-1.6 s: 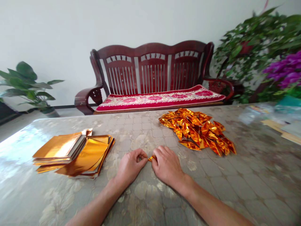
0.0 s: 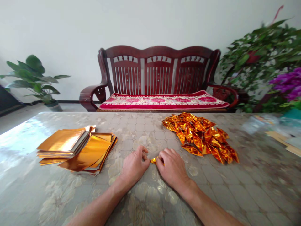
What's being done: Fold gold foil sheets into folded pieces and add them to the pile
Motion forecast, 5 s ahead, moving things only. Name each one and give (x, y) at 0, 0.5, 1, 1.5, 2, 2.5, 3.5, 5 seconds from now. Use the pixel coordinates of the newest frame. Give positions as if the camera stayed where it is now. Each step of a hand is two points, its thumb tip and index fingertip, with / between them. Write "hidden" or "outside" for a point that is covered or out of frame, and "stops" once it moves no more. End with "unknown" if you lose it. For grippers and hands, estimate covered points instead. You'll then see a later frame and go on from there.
folded gold foil sheet: (154, 161) (154, 161) (154, 161) (155, 161) (154, 161) (155, 160) (162, 158) (164, 161)
left hand: (147, 159)/(147, 153) (147, 160)/(147, 154) (146, 160)/(147, 154) (147, 159)/(147, 153) (139, 160)/(148, 159) (149, 171)/(153, 168) (160, 173)/(159, 173) (160, 173)/(166, 167)
right hand: (160, 157)/(161, 162) (160, 157)/(162, 162) (160, 157)/(161, 162) (158, 158)/(160, 159) (158, 157)/(160, 159) (158, 159)/(160, 159) (167, 151)/(169, 151) (166, 150)/(166, 154)

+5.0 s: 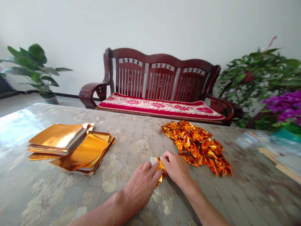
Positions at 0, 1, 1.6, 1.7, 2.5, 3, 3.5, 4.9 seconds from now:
folded gold foil sheet: (161, 168) (158, 169) (158, 170) (158, 170) (159, 176) (159, 178) (158, 178) (158, 174)
left hand: (156, 180)/(163, 174) (156, 180)/(161, 169) (157, 180)/(160, 171) (157, 180)/(160, 171) (156, 179)/(159, 171) (156, 179)/(158, 172) (156, 179)/(157, 172) (153, 180)/(157, 160)
right hand: (163, 156)/(163, 161) (161, 159)/(159, 160) (159, 160)/(157, 161) (158, 160)/(157, 161) (158, 161)/(158, 165) (159, 162)/(157, 164) (159, 163)/(157, 164) (163, 166)/(161, 169)

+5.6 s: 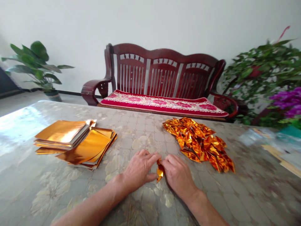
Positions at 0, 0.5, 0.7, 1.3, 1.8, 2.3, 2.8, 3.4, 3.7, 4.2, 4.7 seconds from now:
left hand: (156, 175)/(161, 159) (157, 176)/(163, 159) (157, 176)/(162, 160) (156, 175)/(161, 158) (157, 175)/(161, 159) (156, 175)/(161, 160) (157, 175)/(161, 159) (157, 174)/(162, 160) (156, 172)/(161, 161) (155, 175)/(150, 167) (151, 165)/(146, 158)
right hand: (164, 163)/(162, 167) (163, 162)/(161, 167) (164, 164)/(161, 168) (169, 164)/(163, 167) (170, 163)/(163, 166) (171, 163)/(163, 167) (170, 163)/(167, 171) (168, 167)/(164, 171) (162, 168)/(163, 171) (162, 167)/(159, 167) (164, 165)/(163, 169)

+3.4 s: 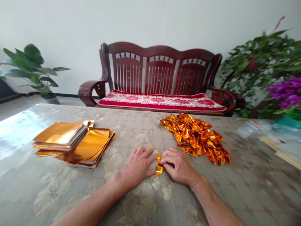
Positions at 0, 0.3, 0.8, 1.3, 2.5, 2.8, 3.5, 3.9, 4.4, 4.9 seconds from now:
folded gold foil sheet: (159, 166) (158, 165) (156, 164) (156, 161) (153, 161) (154, 162) (158, 162) (159, 164) (159, 166) (160, 166)
left hand: (156, 170)/(160, 156) (154, 168)/(159, 157) (153, 171)/(149, 163) (149, 162)/(144, 155) (144, 162)/(146, 164) (149, 162)/(145, 162) (151, 163)/(148, 157) (151, 162)/(147, 157) (153, 162)/(151, 162) (153, 163)/(152, 166)
right hand: (165, 162)/(162, 166) (160, 164)/(161, 166) (160, 163)/(157, 163) (161, 161)/(161, 165) (157, 161)/(158, 162) (158, 159)/(159, 163) (164, 157)/(157, 147) (164, 159)/(162, 156) (163, 160)/(162, 160) (166, 158)/(163, 161)

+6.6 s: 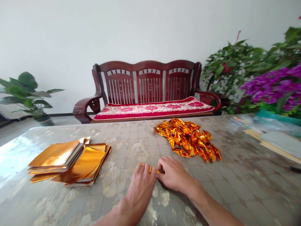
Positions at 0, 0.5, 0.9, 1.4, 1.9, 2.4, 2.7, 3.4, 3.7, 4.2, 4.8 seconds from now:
folded gold foil sheet: (155, 170) (149, 167) (141, 160) (143, 161) (145, 160) (130, 163) (136, 170) (146, 159) (143, 159) (146, 159) (147, 161)
left hand: (150, 177)/(152, 177) (149, 171)/(150, 177) (137, 155)/(140, 162) (140, 156)/(142, 164) (138, 154)/(139, 162) (139, 158)/(140, 155) unknown
right hand: (158, 172)/(161, 172) (153, 163)/(152, 165) (152, 164)/(152, 156) (152, 157)/(151, 160) (154, 156)/(153, 160) (154, 162)/(147, 160) (147, 165)/(143, 165) (152, 157)/(153, 164) (149, 164)/(148, 155) (153, 157)/(149, 157) (154, 158)/(150, 159)

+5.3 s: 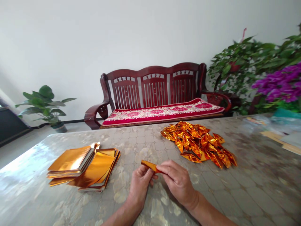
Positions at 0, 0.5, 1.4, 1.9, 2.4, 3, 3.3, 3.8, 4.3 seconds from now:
folded gold foil sheet: (151, 166) (151, 168) (153, 167) (153, 169) (151, 169) (156, 172) (157, 175) stops
left hand: (156, 166)/(156, 170) (157, 168)/(158, 171) (158, 168)/(159, 168) (153, 164)/(155, 171) (151, 162)/(154, 171) (155, 169)/(154, 170) (156, 173)/(157, 178) (154, 174)/(157, 177) (153, 175)/(158, 178)
right hand: (163, 171)/(155, 168) (164, 171)/(156, 169) (164, 169)/(157, 168) (162, 174)/(154, 171) (163, 179)/(155, 174) (161, 170)/(163, 176) (160, 175)/(160, 177) (163, 179)/(158, 179) (161, 175)/(160, 178)

